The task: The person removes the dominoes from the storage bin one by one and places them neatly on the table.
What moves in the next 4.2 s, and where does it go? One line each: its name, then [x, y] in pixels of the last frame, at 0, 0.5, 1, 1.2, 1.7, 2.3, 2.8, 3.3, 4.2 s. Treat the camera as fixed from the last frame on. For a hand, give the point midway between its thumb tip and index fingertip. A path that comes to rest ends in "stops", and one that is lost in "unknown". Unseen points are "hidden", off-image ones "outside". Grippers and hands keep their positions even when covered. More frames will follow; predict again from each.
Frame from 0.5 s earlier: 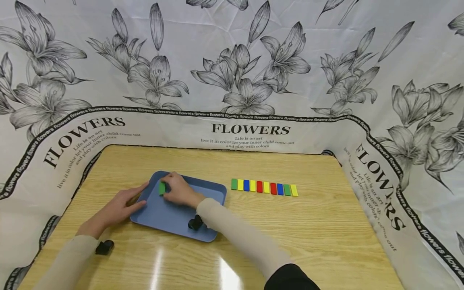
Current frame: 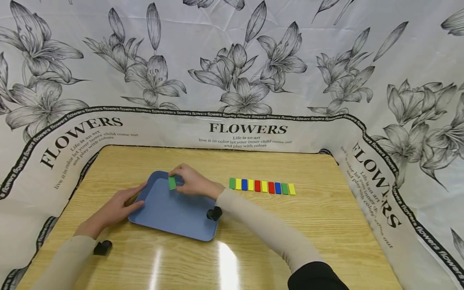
green domino: [172, 183] [200, 179] [238, 179] [254, 182] [283, 184] [301, 186] stops
right hand: [180, 181] [207, 178] [245, 178] [261, 182] [290, 184] [308, 187] stops

